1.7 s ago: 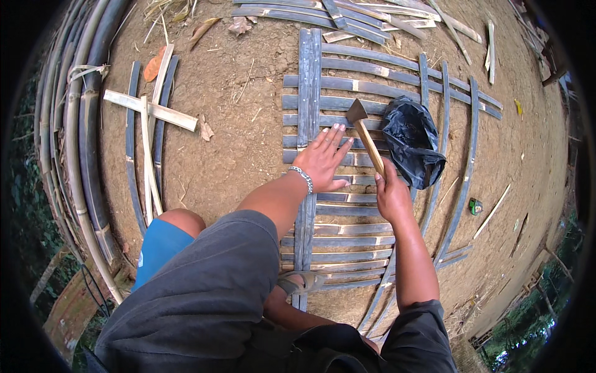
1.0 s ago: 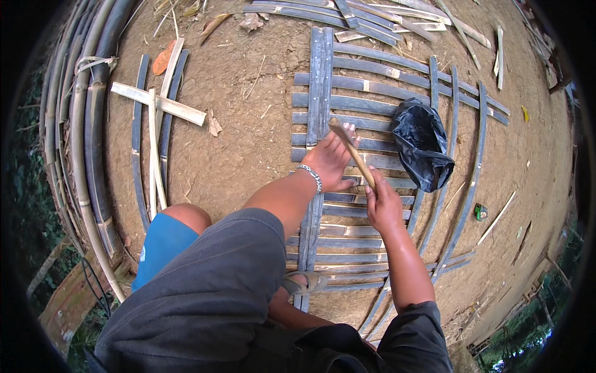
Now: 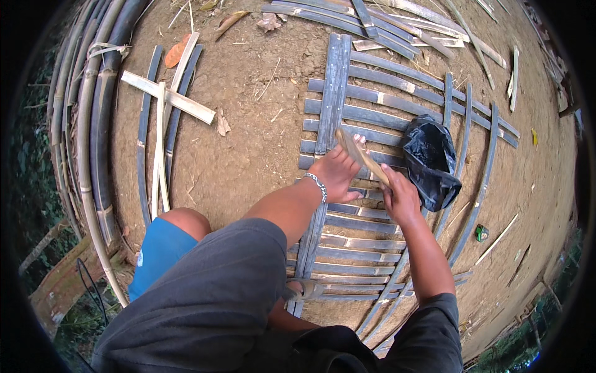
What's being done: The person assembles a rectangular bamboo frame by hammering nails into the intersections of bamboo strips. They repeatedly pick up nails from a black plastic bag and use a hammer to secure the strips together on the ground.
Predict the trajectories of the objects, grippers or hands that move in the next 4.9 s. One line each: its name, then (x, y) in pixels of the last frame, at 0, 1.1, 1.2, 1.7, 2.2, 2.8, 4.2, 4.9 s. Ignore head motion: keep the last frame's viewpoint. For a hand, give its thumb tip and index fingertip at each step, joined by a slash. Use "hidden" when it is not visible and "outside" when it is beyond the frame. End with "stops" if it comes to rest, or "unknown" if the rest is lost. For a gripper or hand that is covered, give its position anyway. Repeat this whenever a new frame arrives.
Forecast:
wooden-handled hatchet used as a hammer: (361, 157) (364, 185) (367, 141) (358, 164) (367, 189) (383, 146) (377, 263) (408, 240)
black plastic bag of nails: (431, 162) (431, 162) (431, 162) (431, 162) (431, 162) (431, 162) (428, 161) (424, 143)
left hand: (361, 194)/(363, 151) (357, 194)/(360, 154) (360, 194)/(363, 152) (359, 192)/(365, 152) (360, 194)/(363, 152) (362, 192)/(366, 151) (420, 140)/(421, 136) (431, 97)/(430, 94)
right hand: (384, 186)/(383, 163) (384, 187)/(378, 163) (388, 179)/(385, 154) (386, 187)/(380, 162) (383, 189)/(380, 169) (389, 185)/(394, 165) (355, 283)/(362, 276) (386, 266)/(399, 256)

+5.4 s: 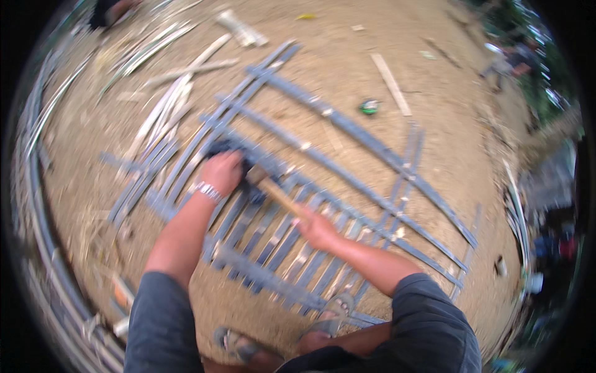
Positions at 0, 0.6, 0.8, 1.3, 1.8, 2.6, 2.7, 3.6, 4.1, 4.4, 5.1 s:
wooden-handled hatchet used as a hammer: (277, 194) (277, 204) (277, 204) (277, 201) (283, 202) (251, 235) (251, 237) (237, 244) (226, 240) (225, 238) (228, 228)
left hand: (237, 163)/(239, 158) (217, 165)/(215, 164) (221, 166)/(220, 167) (223, 167)/(223, 164) (178, 197)/(177, 191) (198, 244)/(197, 242) (198, 244)/(197, 243) (203, 240)/(201, 241) (204, 241)/(201, 241) (205, 241)/(202, 242) (201, 244)/(199, 243)
right hand: (293, 223)/(297, 203) (287, 231)/(289, 213) (286, 230)/(289, 213) (285, 231)/(288, 216) (286, 233)/(287, 220) (262, 266)/(262, 251) (263, 268)/(262, 251) (256, 266)/(254, 249) (247, 259)/(236, 242) (247, 258)/(237, 242) (247, 252)/(242, 233)

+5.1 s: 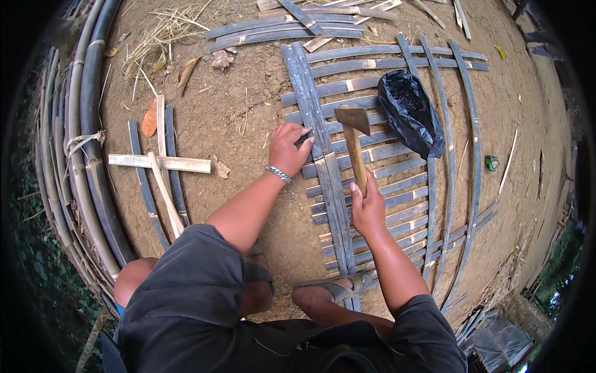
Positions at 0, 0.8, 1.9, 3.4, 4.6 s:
wooden-handled hatchet used as a hammer: (355, 149) (359, 156) (343, 143) (343, 144) (386, 281)
left hand: (308, 137)/(306, 134) (359, 180)/(359, 158) (359, 179)/(365, 153) (359, 178)/(361, 151) (299, 157)/(295, 142)
right hand: (354, 186)/(363, 166) (373, 185)/(374, 167) (372, 164)/(367, 146) (374, 161)/(365, 143) (383, 311)/(392, 298)

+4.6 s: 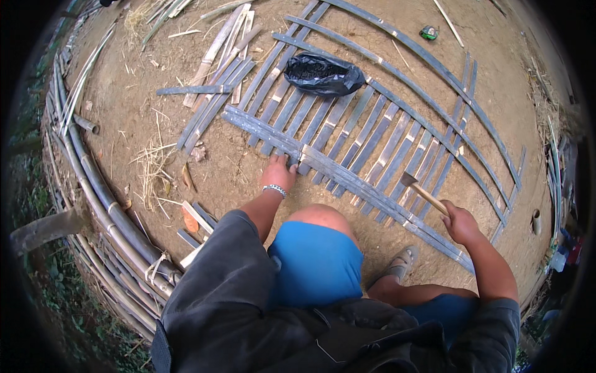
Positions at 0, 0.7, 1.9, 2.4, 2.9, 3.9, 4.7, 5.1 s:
wooden-handled hatchet used as a hammer: (426, 195) (377, 189) (344, 187) (317, 195) (325, 193) (391, 200) (382, 170) (390, 179)
black plastic bag of nails: (323, 75) (323, 75) (323, 75) (323, 75) (323, 75) (325, 67) (245, 203) (245, 197)
left hand: (294, 166)/(284, 159) (295, 164)/(288, 159) (348, 182)/(345, 176) (326, 181)/(321, 180) (333, 179)/(330, 177) (342, 59)/(336, 51) (266, 230)/(254, 235) (244, 197)/(244, 193)
right hand: (444, 219)/(443, 204) (389, 213)/(391, 199) (348, 215)/(354, 201) unknown

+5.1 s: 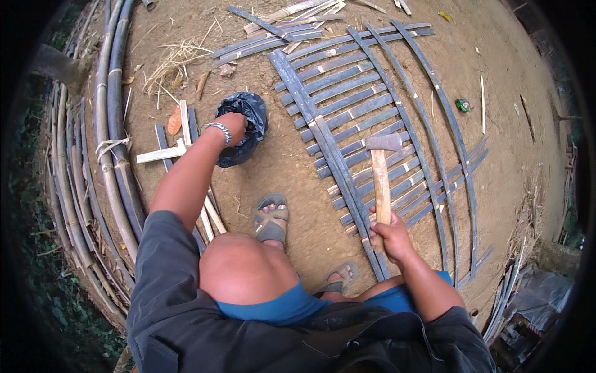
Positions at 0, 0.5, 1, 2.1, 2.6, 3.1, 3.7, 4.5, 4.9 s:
wooden-handled hatchet used as a hammer: (381, 181) (372, 209) (356, 206) (331, 216) (333, 218) (337, 215) (335, 213) (423, 158) (463, 121)
left hand: (241, 127)/(242, 125) (247, 132)/(242, 129) (234, 125)/(230, 122) (225, 124)/(223, 119) (231, 124)/(228, 123) (241, 123)/(241, 121) (310, 143)/(311, 139) (302, 151)/(301, 148) (297, 149)/(297, 148)
right hand: (371, 224)/(371, 209) (361, 253)/(360, 238) (345, 248)/(346, 234) (319, 256)/(321, 250) (320, 258)/(321, 250) (323, 254)/(324, 242) (322, 249)/(324, 239) (399, 187)/(403, 181) (447, 152)/(447, 147)

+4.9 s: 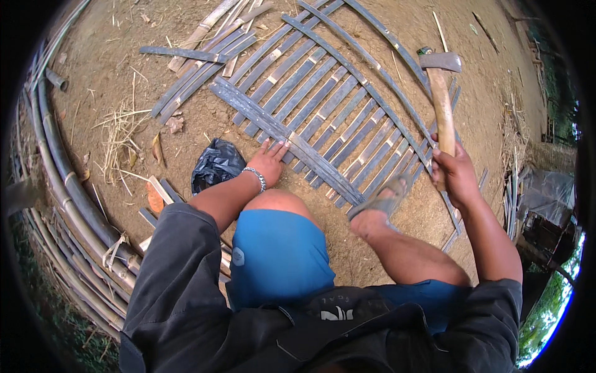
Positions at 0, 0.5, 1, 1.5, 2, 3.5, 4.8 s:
wooden-handled hatchet used as a hammer: (443, 110) (390, 46) (315, 64) (292, 84) (322, 110) (341, 115) (314, 123)
left hand: (279, 169)/(277, 166) (274, 172)/(275, 166) (295, 175)/(289, 172) (290, 144)/(287, 144) (288, 132)/(286, 134) stops
right hand: (433, 151)/(430, 138) (399, 87)/(392, 77) (339, 94)/(334, 89) (317, 111)/(314, 106) (348, 136)/(341, 129) (365, 128)/(359, 118) (347, 128)/(336, 118)

